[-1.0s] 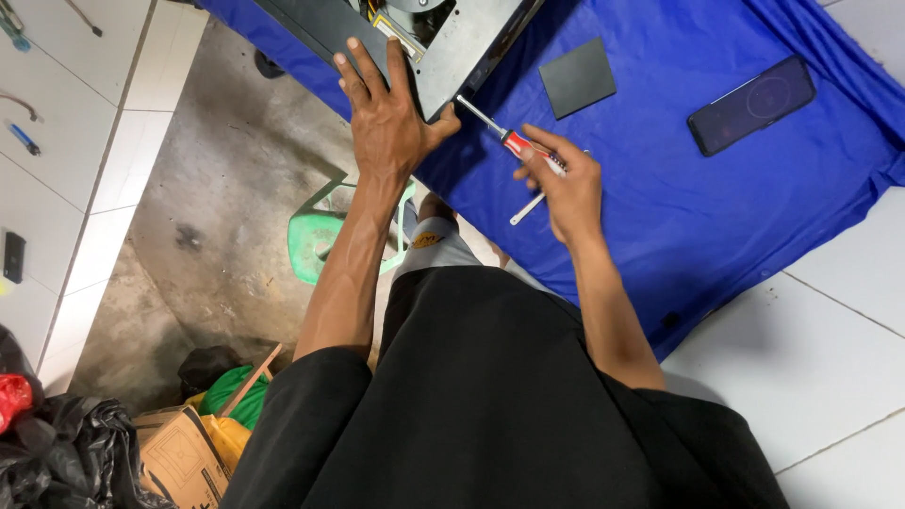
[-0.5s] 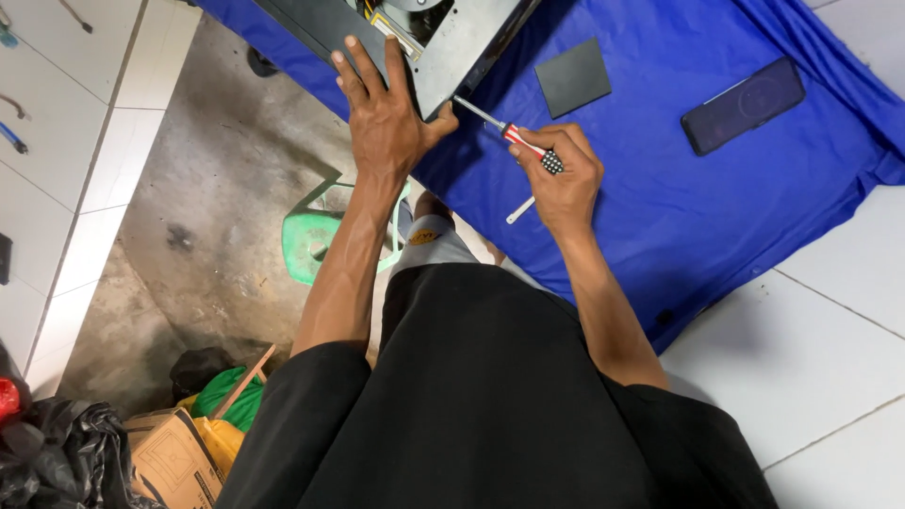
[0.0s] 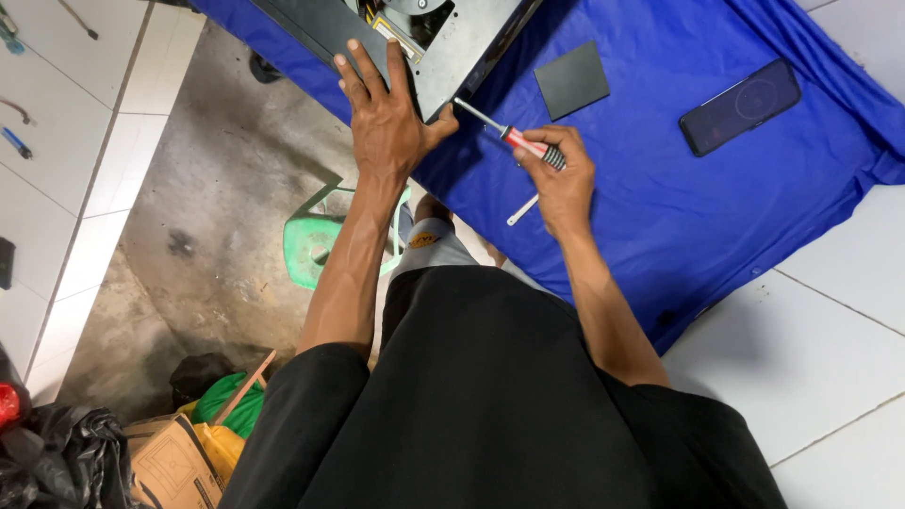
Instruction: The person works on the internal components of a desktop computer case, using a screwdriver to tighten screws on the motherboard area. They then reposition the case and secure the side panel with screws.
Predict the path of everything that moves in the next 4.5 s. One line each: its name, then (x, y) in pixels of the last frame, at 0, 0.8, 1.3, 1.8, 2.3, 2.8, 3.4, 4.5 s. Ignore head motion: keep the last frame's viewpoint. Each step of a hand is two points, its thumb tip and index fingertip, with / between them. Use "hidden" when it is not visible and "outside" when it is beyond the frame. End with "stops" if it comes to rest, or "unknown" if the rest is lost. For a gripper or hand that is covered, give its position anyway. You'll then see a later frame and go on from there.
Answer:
screwdriver with stars-and-stripes handle: (513, 137) (496, 148) (530, 142) (509, 148) stops
dark gray computer side panel: (447, 51) (447, 51) (447, 51) (447, 51) (402, 43) stops
left hand: (453, 106)/(391, 43) (451, 109)/(390, 45) (449, 107)/(397, 44) (441, 128)/(412, 52) (413, 113)/(370, 52) (451, 108)/(442, 74) (445, 99)/(450, 75) (453, 102)/(452, 89)
right hand: (519, 146)/(526, 134) (521, 153)/(504, 153) (539, 155)/(540, 142) (518, 163)/(515, 146) (513, 161)/(512, 143) stops

